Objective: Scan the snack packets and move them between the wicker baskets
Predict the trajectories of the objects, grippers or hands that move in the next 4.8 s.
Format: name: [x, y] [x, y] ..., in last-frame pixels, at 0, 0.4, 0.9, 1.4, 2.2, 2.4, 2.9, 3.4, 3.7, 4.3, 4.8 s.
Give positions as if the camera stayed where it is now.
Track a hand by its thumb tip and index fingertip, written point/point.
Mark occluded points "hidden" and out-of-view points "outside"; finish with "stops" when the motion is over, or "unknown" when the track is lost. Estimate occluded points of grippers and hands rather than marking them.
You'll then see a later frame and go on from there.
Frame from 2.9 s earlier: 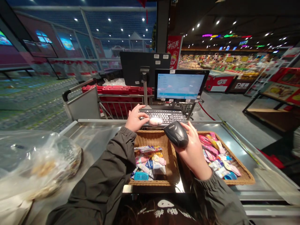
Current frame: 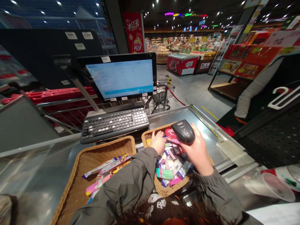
black handheld barcode scanner: [184, 131] [180, 134] [163, 135] [124, 146] [105, 159] [103, 161] [118, 154] [120, 158] [120, 158] [151, 153] [190, 140]
flat light-blue striped packet: hidden [158, 144] [132, 131] [101, 122] [87, 129] [87, 131] [93, 141] [104, 165] [110, 173] hidden hidden
left hand: [164, 144]/[164, 142] [149, 147]/[151, 142] [117, 139]/[117, 133] [84, 135]/[85, 127] [70, 140]/[71, 132] [69, 141]/[70, 133] [78, 151]/[78, 144] [92, 175]/[93, 168] [100, 183]/[102, 176] [118, 176]/[120, 166] [160, 143]/[158, 139]
right hand: [178, 138]/[184, 125] [176, 140]/[181, 128] [158, 145]/[161, 128] [125, 157]/[123, 143] [106, 171]/[103, 158] [103, 173]/[100, 159] [116, 166]/[116, 154] [117, 169]/[118, 154] [117, 170]/[118, 157] [148, 162]/[151, 148] [182, 148]/[191, 136]

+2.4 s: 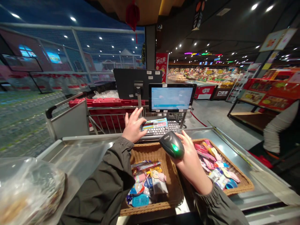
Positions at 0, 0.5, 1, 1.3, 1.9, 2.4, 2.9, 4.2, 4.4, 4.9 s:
black handheld barcode scanner: [172, 144] [178, 144] [175, 149] [174, 150] [198, 151] [230, 148] [227, 143] [223, 143] [222, 142] [204, 137]
flat light-blue striped packet: [156, 125] [154, 135] [152, 157] [153, 167] hidden hidden hidden hidden hidden hidden
round red-lidded snack cup: [204, 147] [204, 147] [204, 147] [204, 147] [204, 147] [204, 147] [204, 147] [202, 149] [198, 137] [183, 126]
left hand: [145, 129]/[146, 124] [146, 138]/[146, 133] [144, 162]/[144, 157] [145, 173]/[145, 168] [161, 170]/[161, 162] [195, 151]/[192, 147] [199, 144]/[198, 146] [202, 158]/[196, 145] [195, 146]/[191, 133] [178, 133]/[176, 120]
right hand: [172, 153]/[170, 143] [176, 152]/[176, 144] [174, 156]/[174, 146] [172, 158]/[172, 149] [195, 158]/[197, 147] [224, 152]/[230, 145] [224, 146]/[227, 139] [220, 147]/[222, 139] [220, 146]/[222, 138] [201, 143]/[201, 133]

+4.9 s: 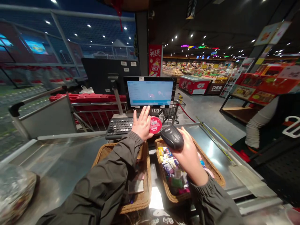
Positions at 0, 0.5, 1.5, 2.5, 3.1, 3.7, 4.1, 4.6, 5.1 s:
black handheld barcode scanner: [172, 137] [151, 135] [142, 139] [159, 147] [195, 145] [204, 139] [203, 138] [187, 133] [152, 130]
round red-lidded snack cup: [155, 125] [141, 121] [132, 125] [135, 163] [137, 163] stops
flat pink snack packet: hidden hidden hidden hidden [183, 154] [183, 154] [179, 144] [159, 122] [138, 118]
left hand: [153, 133]/[151, 118] [139, 129]/[136, 113] [129, 133]/[126, 118] [134, 173]/[133, 157] [169, 162]/[168, 150] [181, 159]/[180, 149] [177, 148]/[174, 141] [154, 128]/[155, 120] [132, 125]/[133, 117]
right hand: [169, 144]/[170, 133] [148, 144]/[150, 133] [137, 148]/[143, 136] [155, 155]/[158, 148] [189, 151]/[196, 141] [199, 143]/[203, 136] [197, 142]/[202, 135] [181, 140]/[187, 129] [148, 138]/[152, 126]

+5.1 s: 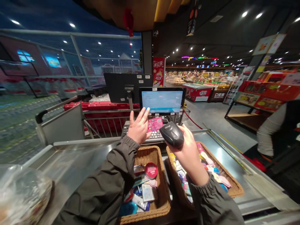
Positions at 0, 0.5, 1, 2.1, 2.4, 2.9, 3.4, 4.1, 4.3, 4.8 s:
black handheld barcode scanner: [172, 134] [163, 137] [163, 142] [169, 153] [193, 152] [225, 155] [224, 154] [215, 148] [215, 147] [203, 141]
flat pink snack packet: [155, 124] [149, 125] [146, 129] [140, 168] stops
green and pink candy pack: [195, 185] [195, 185] [195, 185] [195, 185] [195, 185] [195, 185] [195, 185] [197, 161] [195, 154] [176, 129]
left hand: [150, 130]/[150, 122] [143, 132]/[143, 122] [141, 138]/[140, 128] [142, 167]/[140, 159] [165, 167]/[163, 156] [196, 178]/[197, 172] [193, 187]/[192, 178] [190, 167]/[188, 162] [188, 158]/[186, 155] [168, 134]/[168, 129]
right hand: [169, 141]/[171, 130] [160, 144]/[162, 133] [159, 149]/[163, 138] [167, 160]/[169, 150] [188, 159]/[192, 147] [218, 162]/[224, 152] [218, 160]/[221, 151] [210, 153]/[214, 144] [210, 151]/[214, 143] [198, 147]/[202, 135]

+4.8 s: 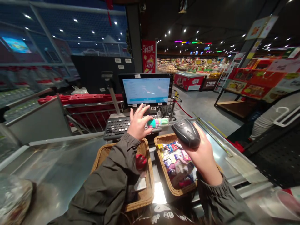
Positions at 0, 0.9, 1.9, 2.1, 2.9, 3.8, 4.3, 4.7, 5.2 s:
black handheld barcode scanner: [186, 134] [142, 139] [136, 146] [139, 146] [147, 154] [195, 141] [198, 136] [196, 136] [191, 133]
green and pink candy pack: [158, 122] [128, 119] [121, 129] [121, 140] [130, 188] hidden hidden hidden [138, 187]
blue and red candy stick: hidden hidden hidden hidden hidden [172, 147] [172, 147] [173, 145] [163, 125]
left hand: [151, 127]/[152, 122] [121, 124]/[120, 118] [114, 135]/[113, 128] [113, 146]/[113, 139] [123, 194]/[127, 182] [170, 153]/[166, 146] [171, 147]/[172, 145] [169, 145]/[171, 143] [157, 127]/[157, 126]
right hand: [180, 140]/[186, 126] [140, 148]/[141, 134] [134, 155]/[135, 141] [135, 155]/[137, 143] [146, 164]/[147, 152] [190, 147]/[194, 136] [193, 141]/[197, 132] [193, 140]/[196, 131] [187, 139]/[191, 128]

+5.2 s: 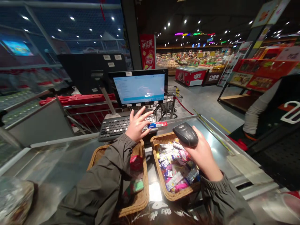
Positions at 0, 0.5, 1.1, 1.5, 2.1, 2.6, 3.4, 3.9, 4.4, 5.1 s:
black handheld barcode scanner: [186, 134] [156, 134] [142, 135] [137, 138] [133, 145] [131, 160] [147, 161] [188, 156] [202, 139] [198, 136]
blue and red candy stick: [157, 125] [136, 115] [126, 111] [122, 111] [119, 122] [121, 147] [129, 185] hidden hidden hidden
left hand: [150, 128]/[151, 127] [124, 120]/[126, 116] [112, 117]/[115, 114] [109, 117]/[112, 113] [107, 128]/[110, 124] [112, 152]/[113, 149] [125, 193]/[128, 179] [162, 151]/[164, 144] [177, 138]/[178, 139] [174, 145]/[175, 141]
right hand: [182, 141]/[186, 129] [153, 142]/[153, 127] [138, 144]/[139, 131] [133, 148]/[134, 133] [129, 155]/[131, 139] [128, 169]/[129, 156] [145, 170]/[147, 156] [183, 163]/[188, 147] [196, 145]/[201, 133] [192, 141]/[196, 131]

